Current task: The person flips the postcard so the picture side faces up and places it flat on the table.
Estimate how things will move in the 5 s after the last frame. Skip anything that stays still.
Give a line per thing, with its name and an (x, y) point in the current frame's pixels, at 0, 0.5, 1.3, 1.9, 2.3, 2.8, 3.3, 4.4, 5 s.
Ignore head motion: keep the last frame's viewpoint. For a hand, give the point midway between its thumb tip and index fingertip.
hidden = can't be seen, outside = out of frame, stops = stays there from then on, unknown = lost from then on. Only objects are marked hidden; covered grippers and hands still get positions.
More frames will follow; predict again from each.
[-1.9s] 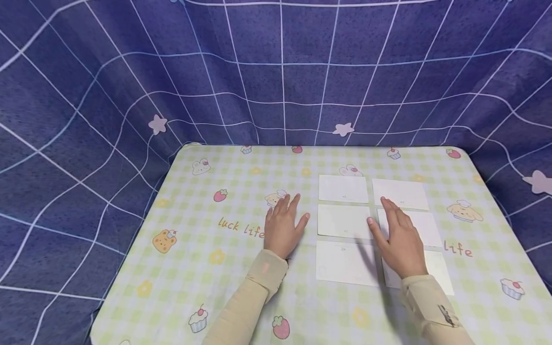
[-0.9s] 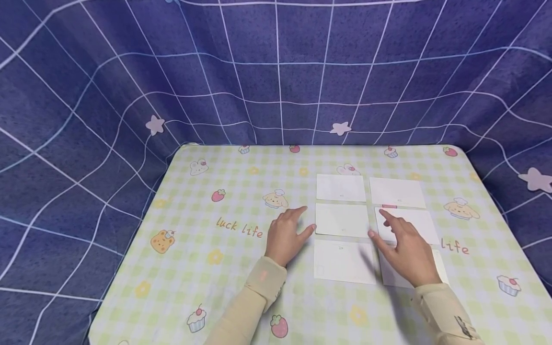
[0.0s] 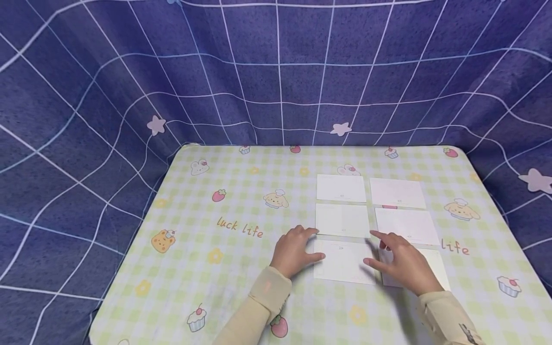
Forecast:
red postcard with white back: (343, 262) (343, 262) (343, 262) (344, 262) (344, 261) (344, 261) (344, 261) (328, 239) (327, 233)
left hand: (316, 244) (315, 256) (313, 258) (313, 255) (312, 257) (312, 263) (311, 261) (294, 237) (292, 231)
right hand: (362, 246) (358, 258) (358, 262) (359, 261) (361, 260) (362, 254) (365, 265) (352, 240) (351, 235)

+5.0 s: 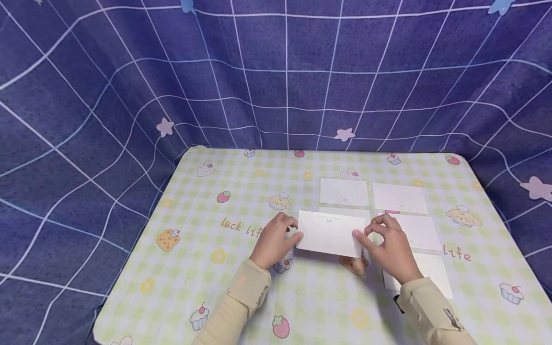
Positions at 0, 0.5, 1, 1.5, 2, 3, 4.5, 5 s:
red postcard with white back: (330, 234) (330, 233) (337, 230) (336, 233) (335, 237) (336, 236) (332, 235) (319, 234)
right hand: (354, 237) (355, 236) (369, 234) (359, 234) (358, 237) (360, 238) (354, 237) (342, 239)

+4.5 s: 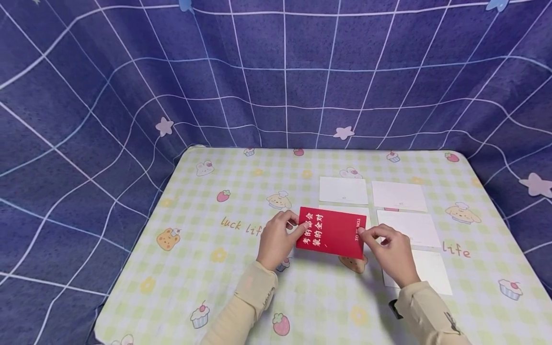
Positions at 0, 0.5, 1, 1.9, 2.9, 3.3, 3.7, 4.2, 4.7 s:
red postcard with white back: (331, 233) (318, 232) (303, 235) (274, 244) (259, 250) stops
left hand: (298, 225) (287, 225) (272, 227) (244, 238) (231, 246) (231, 244) (231, 244) (232, 244) (236, 236)
right hand: (353, 235) (341, 237) (326, 239) (294, 249) (279, 256) (278, 255) (279, 255) (279, 255) (280, 251)

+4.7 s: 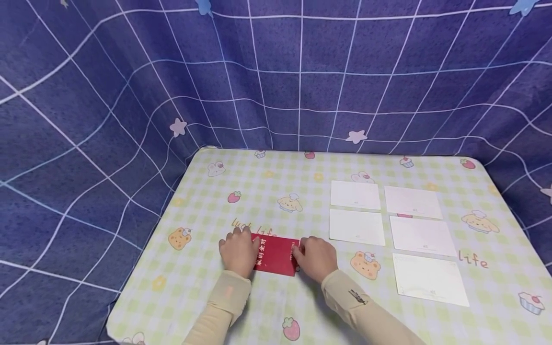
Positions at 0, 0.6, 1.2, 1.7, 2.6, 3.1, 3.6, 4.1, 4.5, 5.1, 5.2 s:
left hand: (247, 237) (268, 239) (289, 236) (308, 237) (334, 243) (348, 247) (357, 251) (367, 255) (377, 260) (385, 264) (387, 264)
right hand: (291, 254) (300, 249) (318, 244) (339, 243) (366, 248) (383, 250) (401, 253) (413, 257) (424, 260) (436, 265) (437, 266)

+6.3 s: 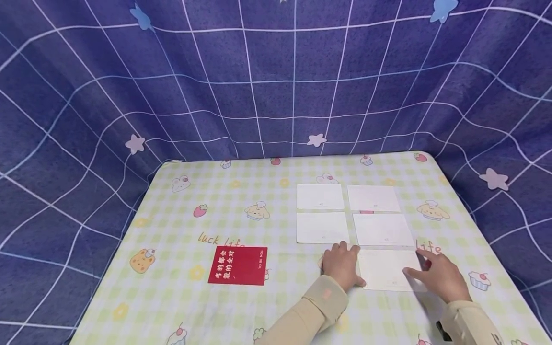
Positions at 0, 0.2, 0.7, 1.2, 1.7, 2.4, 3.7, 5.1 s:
green postcard with white back: (391, 270) (391, 270) (391, 270) (391, 270) (391, 269) (393, 270) (371, 260) (333, 255)
left hand: (357, 267) (356, 266) (357, 266) (356, 265) (356, 271) (357, 267) (336, 258) (299, 255)
right hand: (405, 260) (406, 263) (411, 266) (413, 265) (411, 264) (413, 268) (392, 261) (354, 255)

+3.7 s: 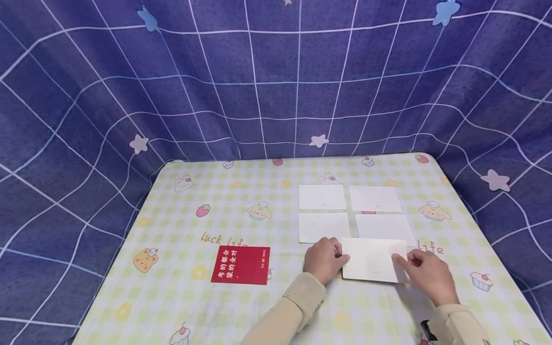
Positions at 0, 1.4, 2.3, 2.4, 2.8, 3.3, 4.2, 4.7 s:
green postcard with white back: (374, 260) (337, 254) (319, 253) (317, 253) (316, 250) (319, 247) (319, 249) (315, 250)
left hand: (338, 257) (302, 255) (284, 253) stops
right hand: (395, 261) (357, 254) (338, 254) (337, 255) (339, 245) (344, 247) (338, 249) (336, 253)

